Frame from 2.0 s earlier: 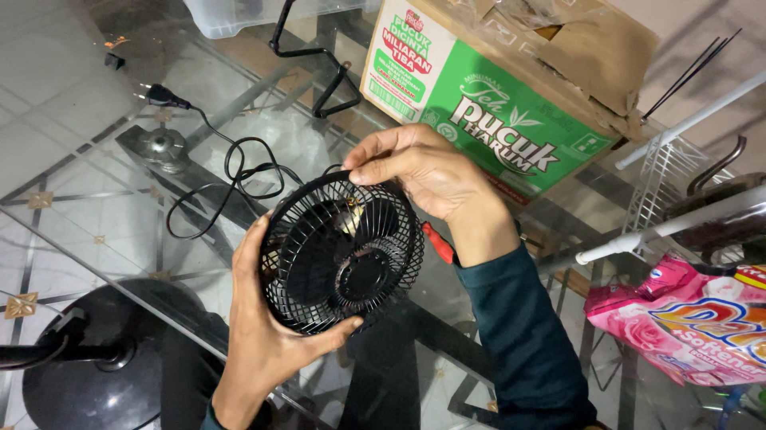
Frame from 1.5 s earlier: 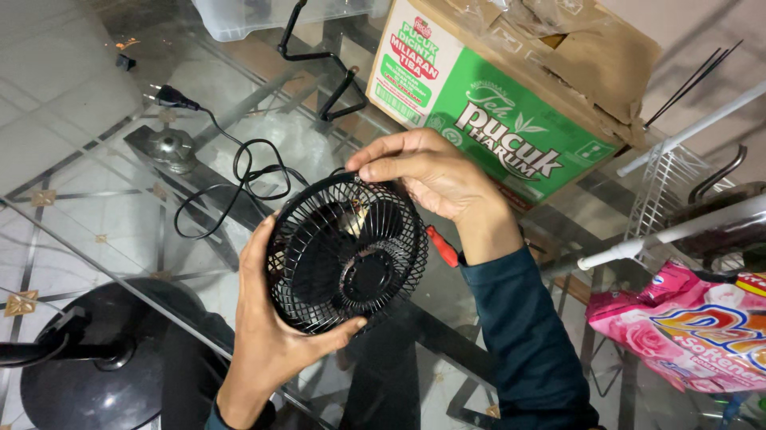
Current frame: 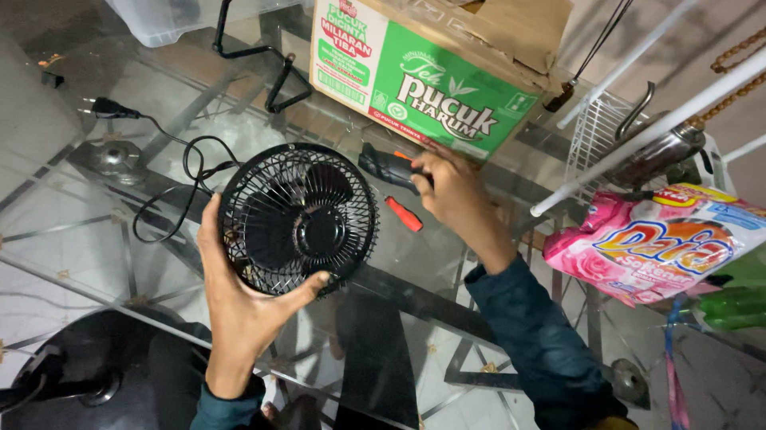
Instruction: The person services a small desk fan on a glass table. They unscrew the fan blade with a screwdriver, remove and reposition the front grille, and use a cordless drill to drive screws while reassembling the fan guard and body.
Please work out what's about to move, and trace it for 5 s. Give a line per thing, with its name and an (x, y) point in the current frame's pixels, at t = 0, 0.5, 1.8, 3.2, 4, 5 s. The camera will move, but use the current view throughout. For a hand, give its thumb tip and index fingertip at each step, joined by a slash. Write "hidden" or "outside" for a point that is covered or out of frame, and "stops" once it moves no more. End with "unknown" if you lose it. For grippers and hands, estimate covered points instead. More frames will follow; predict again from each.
black and orange cordless drill: (413, 174) (431, 172) (453, 55) (429, 66) (418, 84) (412, 95)
right hand: (412, 184)/(414, 164) (414, 185)/(424, 145) (455, 31)/outside (408, 53)/(405, 19) (379, 93)/(382, 63) (376, 107)/(377, 76)

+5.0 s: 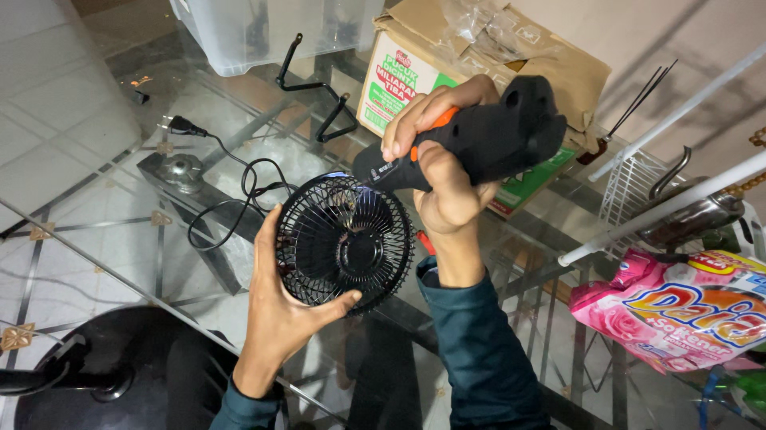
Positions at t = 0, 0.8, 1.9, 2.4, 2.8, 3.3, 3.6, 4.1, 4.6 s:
small black desk fan: (343, 244) (353, 252) (379, 289) (381, 289) (351, 254) (344, 252) (344, 252) (345, 255) (344, 258)
black and orange cordless drill: (464, 143) (574, 116) (466, 161) (462, 161) (582, 125) (564, 133) (562, 124) (400, 167) (393, 163)
left hand: (357, 293)/(276, 203) (364, 311)/(282, 221) (371, 353)/(358, 318) (368, 356)/(357, 321) (360, 312)/(296, 244) (360, 307)/(274, 231) (359, 307)/(273, 231) (361, 312)/(272, 231) (305, 261)/(277, 221)
right hand: (430, 150)/(435, 125) (563, 107)/(568, 62) (440, 166)/(450, 157) (436, 168)/(445, 155) (581, 107)/(583, 79) (552, 135)/(555, 99) (528, 120)/(537, 82) (371, 189)/(368, 166) (366, 189)/(367, 166)

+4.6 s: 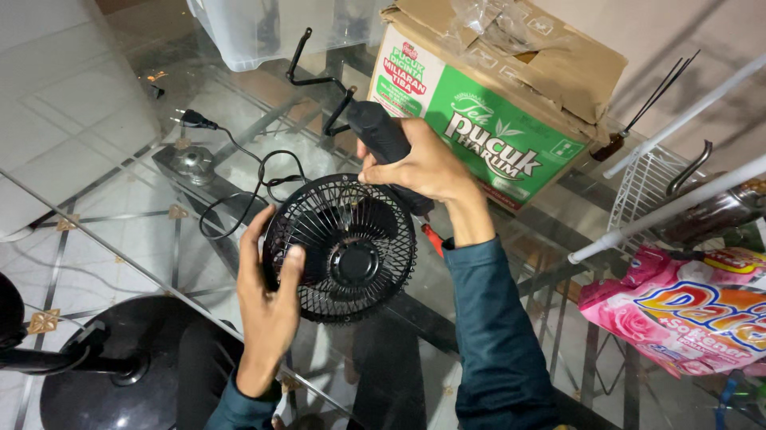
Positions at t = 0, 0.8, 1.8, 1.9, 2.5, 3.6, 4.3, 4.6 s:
black and orange cordless drill: (390, 153) (382, 150) (491, 105) (490, 103) (470, 103) (464, 104) (511, 87) (507, 86)
left hand: (300, 248)/(274, 210) (322, 182)/(318, 183) (319, 175)/(318, 181) (319, 174)/(317, 182) (317, 171)/(314, 179) (321, 171)/(317, 176) (318, 175)/(315, 180) (315, 177)/(318, 181)
right hand: (363, 179)/(365, 156) (357, 185)/(359, 161) (494, 81)/(504, 57) (488, 85)/(498, 62) (462, 87)/(473, 62) (449, 103)/(457, 88) (510, 73)/(518, 33) (490, 72)/(500, 39)

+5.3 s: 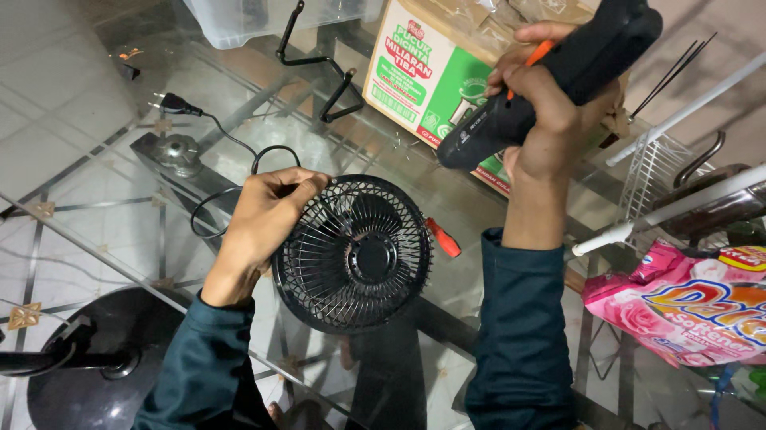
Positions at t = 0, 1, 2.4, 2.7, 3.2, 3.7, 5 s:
small black desk fan: (353, 252) (354, 252) (345, 252) (345, 253) (346, 253) (353, 265) (343, 277)
black and orange cordless drill: (548, 86) (542, 92) (452, 144) (450, 159) (449, 169) (449, 173) (443, 176)
left hand: (318, 182)/(327, 185) (321, 182)/(327, 180) (295, 185)/(308, 190) (295, 185)/(309, 191) (292, 186)/(306, 190) (304, 300)/(265, 261) (326, 352)/(254, 294)
right hand: (523, 68)/(532, 34) (519, 75)/(531, 30) (432, 154)/(441, 129) (418, 165)/(434, 141) (414, 176)/(425, 146) (412, 176)/(420, 143) (407, 251)/(398, 223)

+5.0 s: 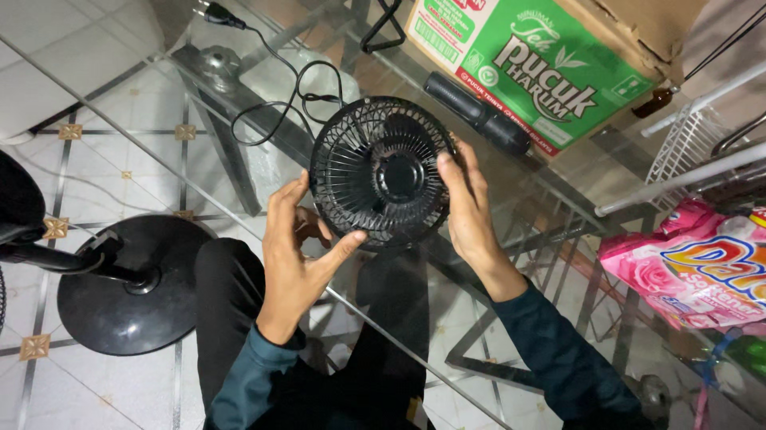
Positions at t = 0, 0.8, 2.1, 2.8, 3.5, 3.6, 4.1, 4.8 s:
small black desk fan: (384, 173) (447, 213) (399, 154) (395, 147) (388, 155) stops
left hand: (364, 236)/(306, 173) (423, 294)/(415, 274) (371, 217)/(332, 148) (355, 200)/(327, 176) (388, 231)/(386, 235) (389, 230)/(387, 233) (395, 228)/(382, 228) (386, 228)/(383, 235)
right hand: (446, 157)/(438, 134) (488, 159)/(439, 152) (464, 157)/(432, 143) (437, 173)/(450, 130) (439, 180)/(438, 141) (439, 180)/(439, 141) (442, 175)/(441, 135) (430, 186)/(443, 139)

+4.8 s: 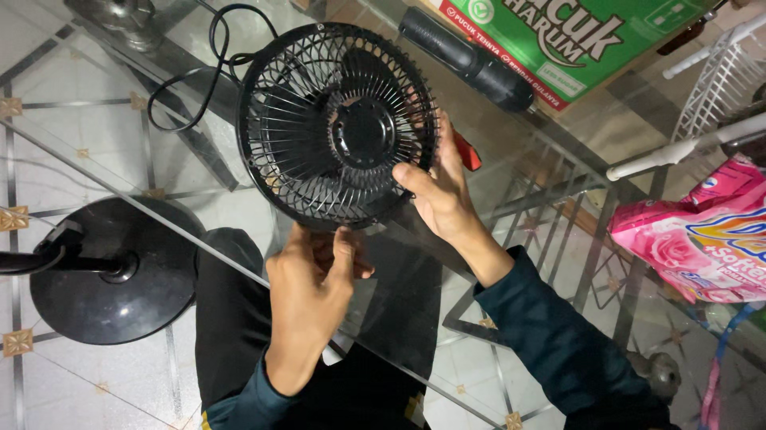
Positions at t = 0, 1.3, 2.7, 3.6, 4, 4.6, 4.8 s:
small black desk fan: (339, 127) (334, 129) (324, 131) (324, 124) (326, 123) (325, 145) (328, 157)
black and orange cordless drill: (467, 61) (467, 61) (525, 120) stops
small silver screw: hidden hidden hidden hidden hidden (453, 154) (383, 256)
left hand: (346, 229)/(345, 236) (326, 227)/(340, 254) (313, 233)/(319, 251) (316, 221)/(321, 242) (314, 220)/(320, 238) (311, 243)/(316, 255) (317, 250)/(322, 259)
right hand: (403, 169)/(418, 101) (390, 189)/(417, 98) (507, 124)/(539, 64) (437, 34)/(438, 25) (426, 37)/(429, 38) (476, 171)/(467, 163) (399, 254)/(390, 243)

